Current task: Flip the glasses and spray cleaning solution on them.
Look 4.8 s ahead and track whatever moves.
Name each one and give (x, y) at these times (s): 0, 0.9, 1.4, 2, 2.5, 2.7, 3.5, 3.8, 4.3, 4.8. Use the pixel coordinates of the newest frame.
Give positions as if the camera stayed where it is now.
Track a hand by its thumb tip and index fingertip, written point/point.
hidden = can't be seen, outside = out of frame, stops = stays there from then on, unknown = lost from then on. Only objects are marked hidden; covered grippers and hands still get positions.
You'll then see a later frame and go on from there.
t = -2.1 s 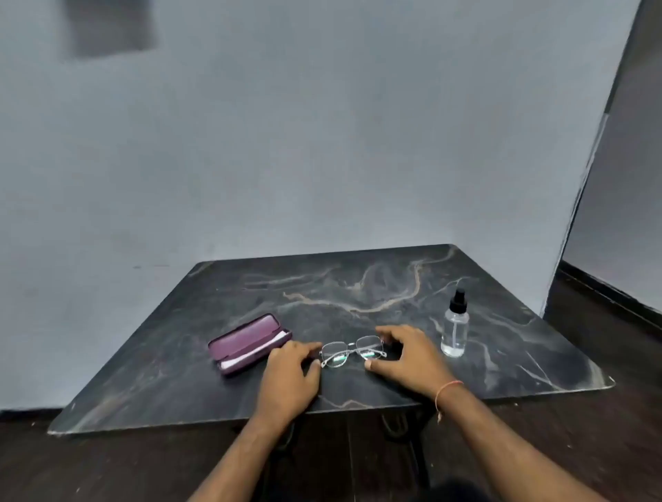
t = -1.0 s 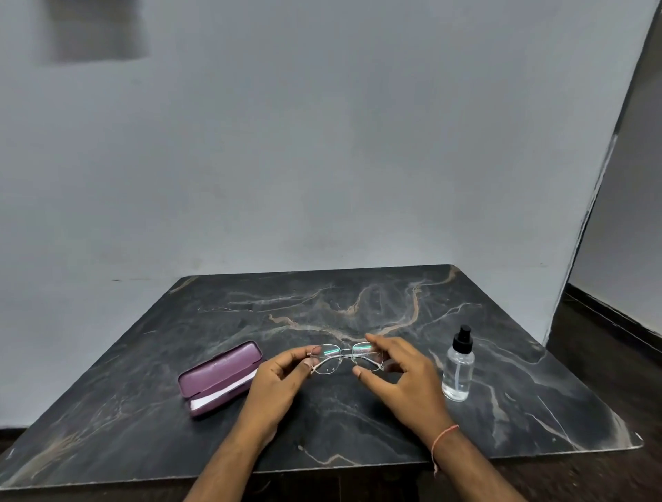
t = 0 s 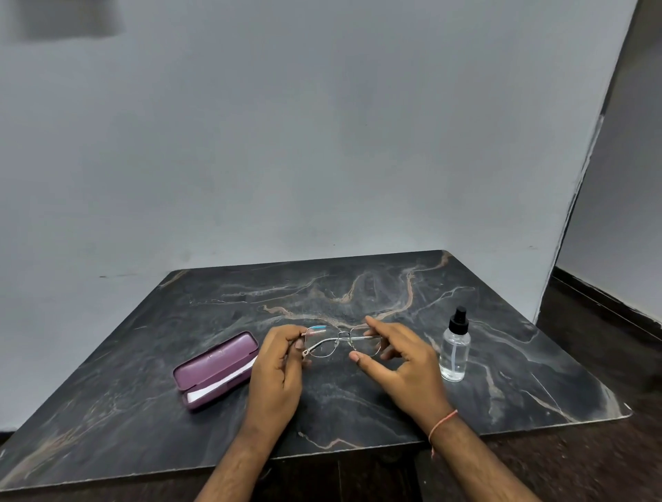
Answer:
metal-framed eyeglasses: (343, 341) (341, 340) (341, 340) (339, 338) (330, 332) (325, 332) (322, 332) (323, 332) (326, 332) (330, 335)
clear spray bottle with black nozzle: (454, 348) (454, 348) (454, 348) (454, 348) (428, 347) (384, 350) (371, 361) (369, 357) (375, 358) (349, 382)
left hand: (296, 339)/(311, 331) (300, 339)/(314, 328) (301, 338)/(314, 329) (298, 339)/(310, 333) (288, 336)/(301, 330) (283, 335)/(297, 330) (283, 333)/(295, 328) (283, 332)/(295, 327) (285, 334)/(298, 330) (293, 336)/(305, 333)
right hand: (356, 354)/(367, 315) (357, 358)/(368, 319) (356, 350)/(366, 314) (439, 343)/(486, 316) (409, 353)/(443, 300) (368, 358)/(386, 301) (354, 356)/(361, 319) (351, 359)/(363, 311) (355, 358)/(368, 308) (330, 366)/(333, 338)

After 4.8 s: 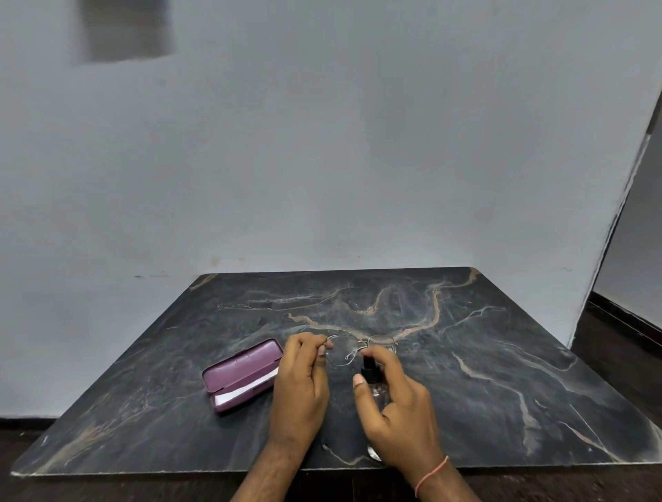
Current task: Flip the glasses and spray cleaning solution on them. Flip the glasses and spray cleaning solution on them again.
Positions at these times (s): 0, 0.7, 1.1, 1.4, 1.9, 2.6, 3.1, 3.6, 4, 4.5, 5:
metal-framed eyeglasses: (358, 348) (364, 347) (364, 350) (360, 349) (364, 346) (360, 349) (350, 340) (360, 341) (361, 353) (330, 364) (336, 361)
clear spray bottle with black nozzle: (376, 397) (355, 400) (352, 397) (341, 393) (361, 393) (453, 367) (456, 373) (465, 378) stops
left hand: (321, 347)/(333, 345) (320, 346)/(333, 345) (321, 346)/(333, 345) (318, 345)/(330, 342) (321, 346)/(332, 342) (319, 345)/(333, 341) (302, 337)/(319, 332) (312, 335)/(332, 327) (309, 339)/(328, 319) (298, 340)/(304, 312) (332, 376)/(331, 352)
right hand: (358, 380)/(362, 352) (325, 403)/(352, 347) (326, 396)/(349, 343) (322, 405)/(335, 345) (347, 390)/(354, 341) (431, 361)/(457, 330) (447, 364)/(453, 346) (357, 350)/(339, 357) (357, 317)/(348, 318) (382, 297)/(372, 309) (393, 298)/(388, 309)

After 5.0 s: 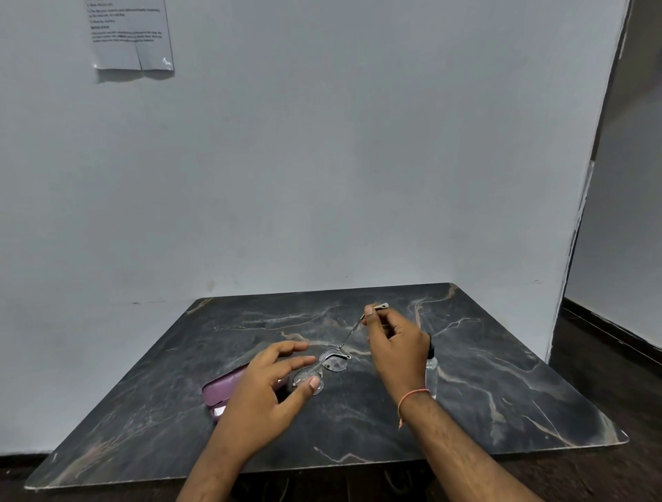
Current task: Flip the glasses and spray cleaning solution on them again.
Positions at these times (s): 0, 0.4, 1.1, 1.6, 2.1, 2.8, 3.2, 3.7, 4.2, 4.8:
metal-framed eyeglasses: (323, 368) (323, 366) (339, 366) (340, 358) stops
clear spray bottle with black nozzle: (431, 373) (431, 373) (431, 373) (423, 365) (379, 366) (377, 361) (371, 367) stops
left hand: (318, 379)/(318, 360) (300, 377)/(306, 366) (311, 371)/(311, 357) (313, 364)/(311, 353) (311, 361)/(308, 349) stops
right hand: (371, 310)/(367, 321) (371, 313)/(369, 330) (381, 334)/(388, 325) (407, 363)/(444, 329) (368, 377)/(378, 329) (371, 373)/(373, 324) (359, 373)/(360, 334) (364, 369)/(367, 327) (361, 372)/(364, 331) (360, 367)/(364, 327)

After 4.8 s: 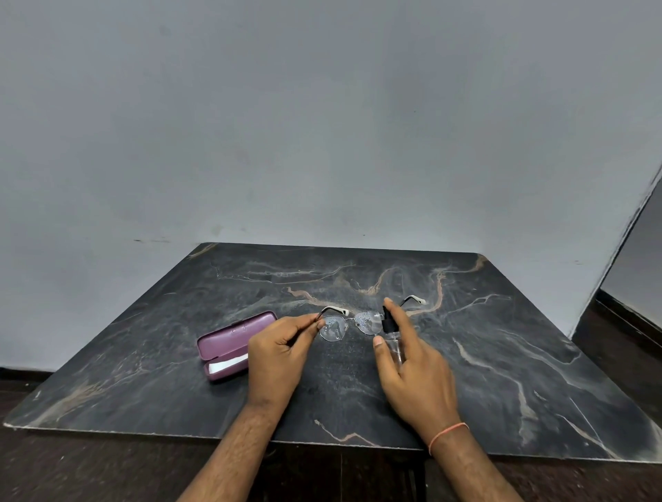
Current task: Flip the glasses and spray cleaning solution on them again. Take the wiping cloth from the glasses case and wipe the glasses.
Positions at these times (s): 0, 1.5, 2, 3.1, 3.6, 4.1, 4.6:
metal-framed eyeglasses: (351, 323) (349, 323) (350, 325) (353, 338) (360, 339) stops
clear spray bottle with black nozzle: (393, 346) (401, 358) (469, 349) stops
purple glasses case: (230, 346) (230, 346) (230, 346) (230, 346) (230, 346) (230, 346) (245, 345)
left hand: (319, 324)/(317, 312) (316, 326)/(316, 313) (318, 327)/(316, 314) (316, 339)/(324, 327) (314, 360)/(330, 351) (320, 352)/(329, 332) (218, 334)/(227, 324)
right hand: (376, 341)/(387, 296) (386, 355)/(405, 306) (453, 336)/(473, 317) (407, 356)/(404, 370) (411, 369)/(419, 386) (407, 366)/(419, 385) (409, 371)/(409, 374)

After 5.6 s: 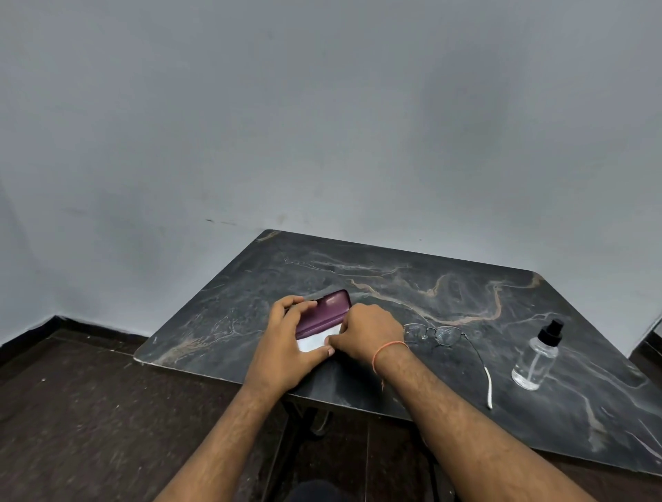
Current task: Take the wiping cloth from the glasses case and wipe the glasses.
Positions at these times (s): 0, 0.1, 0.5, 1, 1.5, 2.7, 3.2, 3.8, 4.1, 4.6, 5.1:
purple glasses case: (322, 320) (322, 319) (321, 319) (326, 324) (340, 323) stops
white wiping cloth: (318, 340) (318, 340) (315, 340) (391, 331) (443, 365) (440, 360) (453, 370) (456, 362) (478, 352) (472, 350) (472, 352)
left hand: (334, 353)/(316, 305) (333, 353)/(316, 305) (331, 351)/(314, 305) (335, 341)/(308, 310) (370, 339)/(369, 330) (426, 360)/(429, 350) (440, 366)/(438, 358) (428, 331)/(433, 332) (395, 336)/(412, 316) (384, 334)/(403, 319) (393, 335)/(402, 331)
right hand: (329, 339)/(345, 333) (328, 341)/(344, 333) (335, 340)/(339, 341) (411, 328)/(410, 330) (455, 359)/(460, 361) (448, 360)/(445, 344) (436, 373)/(451, 327) (445, 360)/(444, 342) (470, 346)/(466, 332) (465, 346)/(460, 331) (463, 350)/(472, 343)

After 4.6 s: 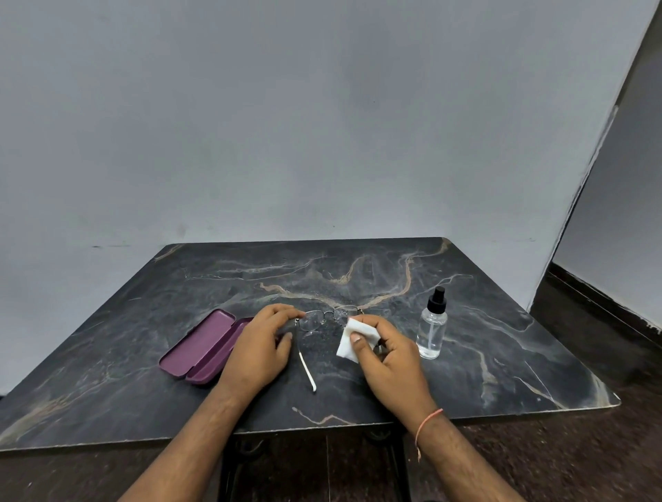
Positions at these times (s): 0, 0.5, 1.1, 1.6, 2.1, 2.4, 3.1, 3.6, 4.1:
metal-framed eyeglasses: (329, 318) (325, 320) (332, 332) (336, 329) (337, 333) (337, 329) stops
white wiping cloth: (357, 338) (359, 340) (340, 332) (323, 345) (327, 342) (323, 340) (325, 345) (327, 346) (332, 338)
left hand: (287, 337)/(304, 316) (295, 337)/(302, 330) (308, 351)/(314, 345) stops
right hand: (356, 334)/(351, 319) (357, 337)/(364, 329) (336, 330)/(341, 333) (320, 352)/(324, 351) (319, 339)/(318, 337) (319, 341)/(315, 340) (324, 346)/(326, 342) (323, 348)/(326, 345) (333, 339)/(337, 341)

